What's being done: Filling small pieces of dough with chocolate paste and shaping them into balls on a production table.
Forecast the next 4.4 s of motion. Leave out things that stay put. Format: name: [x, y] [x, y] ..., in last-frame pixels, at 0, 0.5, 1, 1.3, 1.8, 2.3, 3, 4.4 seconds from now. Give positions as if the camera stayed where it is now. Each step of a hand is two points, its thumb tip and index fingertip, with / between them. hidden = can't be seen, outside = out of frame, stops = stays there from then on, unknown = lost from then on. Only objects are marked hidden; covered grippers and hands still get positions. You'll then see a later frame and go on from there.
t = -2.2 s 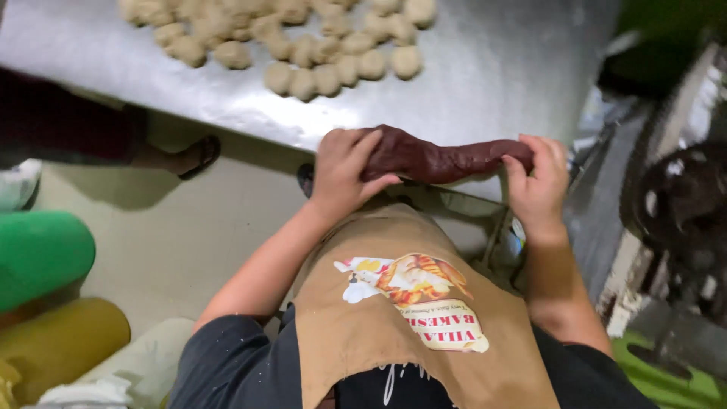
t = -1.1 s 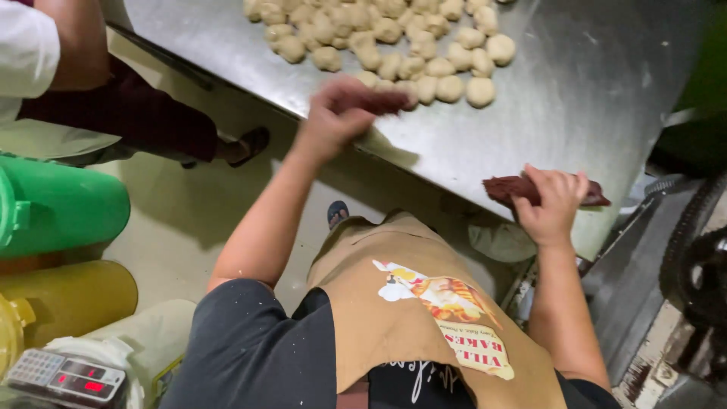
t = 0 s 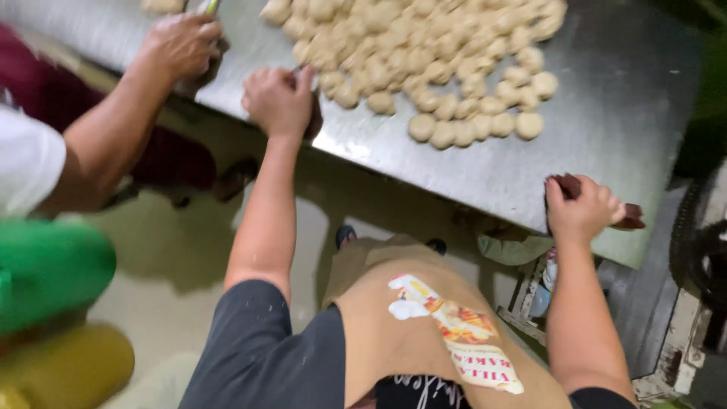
chocolate paste log: [593, 202] [594, 214] [577, 204] [583, 140] [572, 195] [577, 213] [577, 207] [424, 164]
left hand: [307, 68]/[281, 69] [317, 83]/[261, 82] [602, 255]/[629, 216] [655, 140]/[663, 73] [621, 226]/[637, 172] [626, 254]/[627, 214] [588, 235]/[587, 200] [502, 147]/[504, 137]
right hand: [552, 178]/[576, 176] [536, 233]/[577, 207] [607, 236]/[639, 207] [652, 97]/[680, 82] [631, 201]/[643, 172] [634, 244]/[658, 211] [625, 237]/[640, 208] [556, 151]/[557, 151]

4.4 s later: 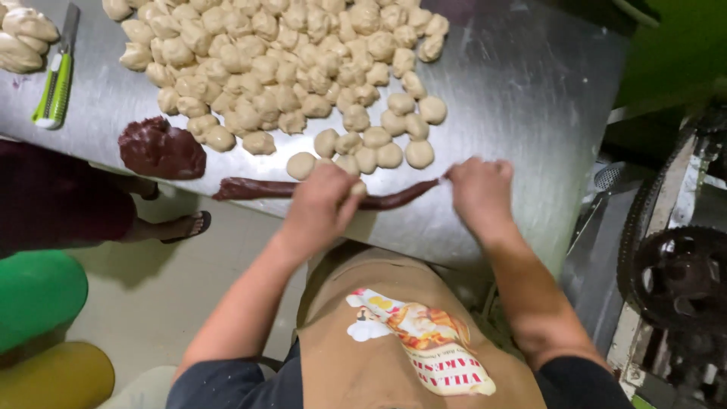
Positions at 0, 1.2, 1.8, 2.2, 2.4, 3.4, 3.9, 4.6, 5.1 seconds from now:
small dough piece: [356, 190] [450, 232] [463, 216] [464, 238] [550, 155] hidden hidden hidden hidden
small dough piece: hidden hidden hidden hidden hidden [406, 211] [392, 228] [405, 222] [444, 234]
left hand: [357, 192]/[358, 183] [444, 234]/[451, 226] [455, 228]/[451, 223] [366, 152]/[362, 134] [332, 88]/[327, 62] [396, 208]/[404, 196] [385, 231]/[385, 221] [394, 221]/[403, 208] [442, 242]/[444, 232]
right hand: [449, 179]/[452, 178] [455, 234]/[457, 234] [466, 226]/[467, 221] [467, 234]/[472, 221] [539, 182]/[560, 157] [424, 219]/[424, 175] [430, 213]/[422, 191] [409, 221]/[411, 210] [448, 231]/[448, 226]

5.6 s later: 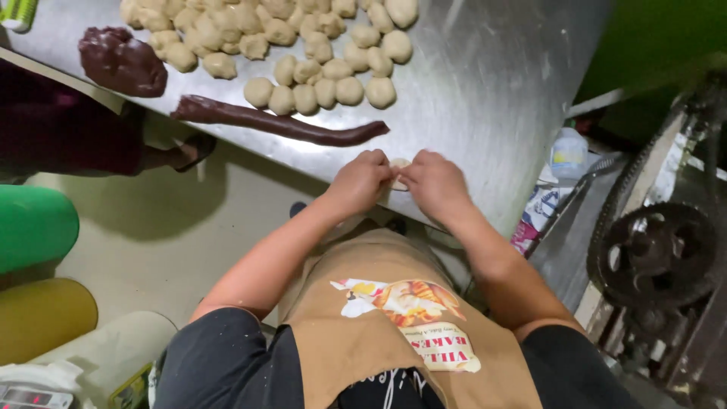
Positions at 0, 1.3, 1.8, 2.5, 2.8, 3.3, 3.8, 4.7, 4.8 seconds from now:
chocolate paste log: [282, 126] [264, 122] stops
small dough piece: hidden [307, 107] [331, 150] [324, 173] [361, 179] [380, 163] [398, 117] hidden hidden
small dough piece: hidden hidden hidden hidden hidden hidden hidden [337, 110] [360, 131]
left hand: [390, 182]/[392, 177] [308, 102]/[308, 96] [316, 158]/[328, 131] [326, 175]/[332, 157] [359, 176]/[359, 172] [378, 169]/[371, 174] [313, 32]/[314, 19] [327, 101]/[331, 103] [337, 118]/[344, 124]
right hand: [399, 177]/[400, 166] [362, 126]/[364, 118] [335, 151]/[335, 136] [324, 183]/[332, 155] [361, 172]/[368, 173] [381, 175]/[381, 168] [402, 128]/[403, 119] [364, 138]/[378, 90] [348, 148]/[359, 111]

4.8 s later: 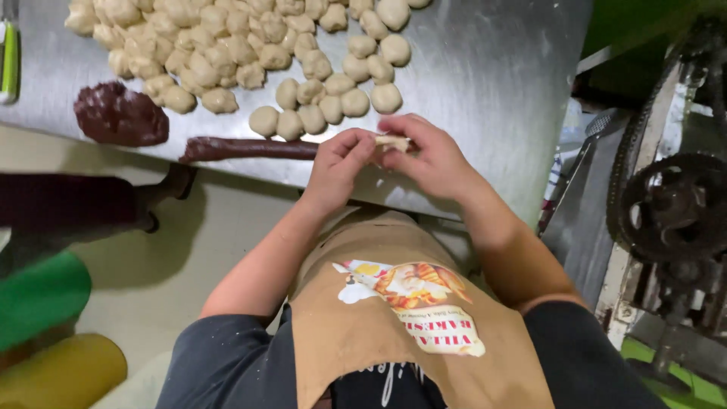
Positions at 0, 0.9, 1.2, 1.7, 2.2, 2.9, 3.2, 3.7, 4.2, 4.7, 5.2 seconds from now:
small dough piece: [392, 143] [395, 188] [404, 181] [411, 175] [383, 159] hidden hidden hidden hidden hidden hidden
small dough piece: hidden hidden hidden hidden hidden outside [441, 108] [398, 167] [372, 176] [378, 165] [328, 119]
small chocolate paste bit: hidden hidden hidden hidden hidden [423, 80] [437, 107] hidden hidden hidden hidden
left hand: [368, 135]/[376, 139] [386, 192]/[393, 177] [401, 178]/[396, 176] [405, 178]/[403, 172] [386, 158]/[386, 136] outside [411, 112]/[442, 78] [388, 174]/[397, 147] [358, 184]/[355, 160] [376, 168]/[366, 152] [334, 127]/[329, 108]
right hand: [381, 161]/[386, 122] [394, 202]/[399, 172] [406, 177]/[410, 178] [415, 179]/[415, 168] [371, 142]/[366, 136] [421, 81]/[442, 37] [429, 110]/[437, 86] [407, 174]/[404, 152] [389, 187]/[397, 165] [400, 149]/[394, 133] [363, 127]/[366, 128]

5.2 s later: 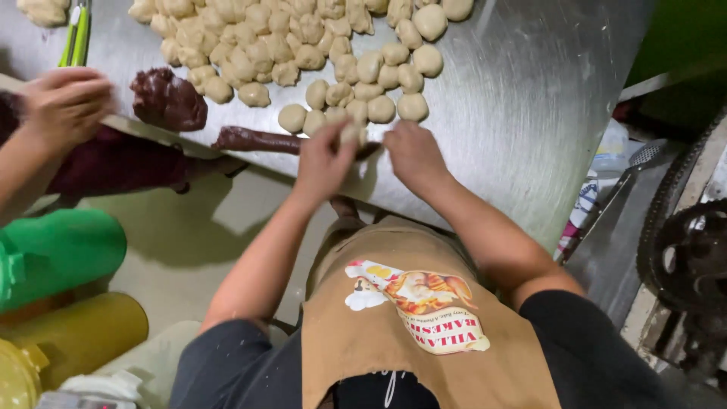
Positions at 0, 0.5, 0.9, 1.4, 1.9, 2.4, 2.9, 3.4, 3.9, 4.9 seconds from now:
small dough piece: hidden hidden [345, 31] [382, 170] [382, 184] [390, 190] [391, 186] outside hidden hidden
small dough piece: hidden hidden hidden hidden hidden hidden hidden hidden outside [363, 179]
small chocolate paste bit: hidden [448, 155] [422, 148] [385, 173] hidden hidden hidden hidden hidden hidden
left hand: [355, 142]/[352, 124] outside [348, 27]/[343, 35] [377, 180]/[374, 156] [382, 190]/[381, 181] [384, 186]/[386, 182] [347, 174]/[353, 162] [357, 28]/[357, 6] outside [354, 168]/[363, 162]
right hand: [384, 144]/[388, 145] [445, 152]/[446, 144] [415, 147]/[437, 103] [392, 178]/[380, 158] [385, 185]/[386, 176] [396, 191]/[399, 185] [391, 185]/[395, 170] outside [347, 140]/[352, 126] [366, 200]/[368, 161]

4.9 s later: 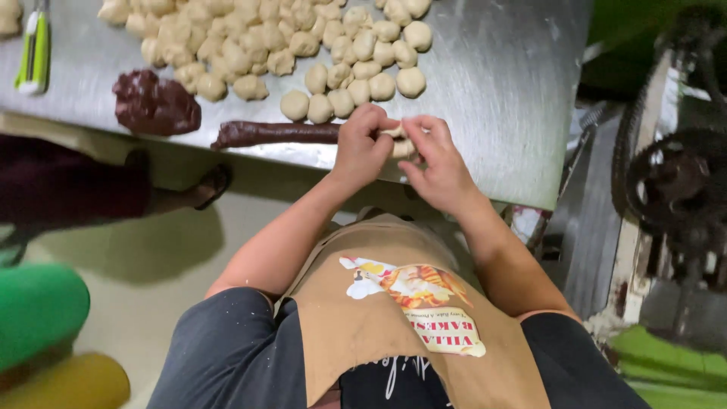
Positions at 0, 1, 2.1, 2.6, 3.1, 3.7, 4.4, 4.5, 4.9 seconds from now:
small dough piece: [399, 141] [415, 141] hidden hidden hidden hidden hidden hidden hidden
small dough piece: hidden hidden [251, 139] [338, 155] [396, 153] [415, 147] [372, 113] [350, 51] hidden
left hand: [386, 133]/[397, 125] [407, 49]/[414, 41] [255, 145]/[245, 121] [334, 159]/[340, 144] [388, 150]/[394, 135] [403, 159]/[403, 149] [376, 114]/[375, 83] [353, 54]/[355, 31] outside
right hand: [404, 162]/[406, 120] [416, 151]/[428, 129] [354, 135]/[350, 119] [337, 169]/[335, 136] [404, 164]/[397, 135] [431, 162]/[428, 142] [359, 126]/[352, 116] [358, 117]/[346, 110] [350, 104]/[351, 98]

